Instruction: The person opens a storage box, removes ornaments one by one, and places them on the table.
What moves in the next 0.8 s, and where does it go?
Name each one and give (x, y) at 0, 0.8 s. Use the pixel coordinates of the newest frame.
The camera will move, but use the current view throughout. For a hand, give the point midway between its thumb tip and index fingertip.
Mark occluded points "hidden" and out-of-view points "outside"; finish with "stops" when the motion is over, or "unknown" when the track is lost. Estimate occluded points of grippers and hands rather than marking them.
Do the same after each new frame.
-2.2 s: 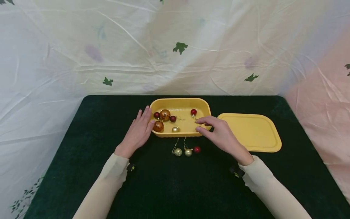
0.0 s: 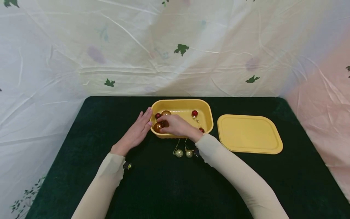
large shiny copper ball ornament: (158, 127) (168, 123)
right hand: (158, 125) (170, 122)

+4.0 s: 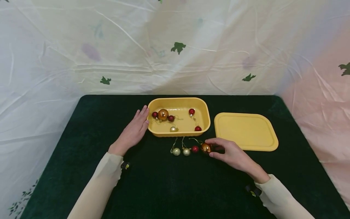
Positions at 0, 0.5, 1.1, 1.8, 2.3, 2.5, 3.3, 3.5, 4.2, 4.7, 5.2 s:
large shiny copper ball ornament: (163, 114) (163, 114) (163, 114) (163, 114) (163, 114) (163, 115) (162, 113) (160, 113) (160, 123) (159, 134) (161, 143)
left hand: (150, 114) (150, 113) (156, 110) (167, 111) (168, 113) (167, 115) (165, 114) (163, 114) (161, 123) (161, 134) (162, 143)
right hand: (207, 148) (208, 144) (211, 121) (205, 113) unknown

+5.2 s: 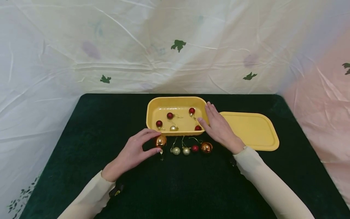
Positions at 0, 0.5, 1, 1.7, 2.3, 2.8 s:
large shiny copper ball ornament: (161, 142) (160, 147) (162, 150) (165, 153) stops
left hand: (161, 142) (162, 148) (164, 151) (162, 149) (162, 121) (167, 119)

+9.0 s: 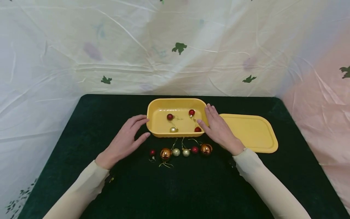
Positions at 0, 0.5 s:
left hand: (150, 127) (153, 116)

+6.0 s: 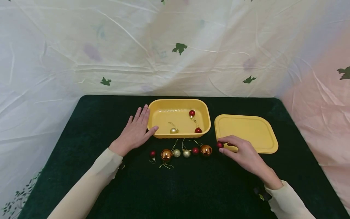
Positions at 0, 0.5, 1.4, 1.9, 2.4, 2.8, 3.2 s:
right hand: (219, 145) (217, 147) (217, 150) (216, 150) (217, 148) (210, 135) (193, 126)

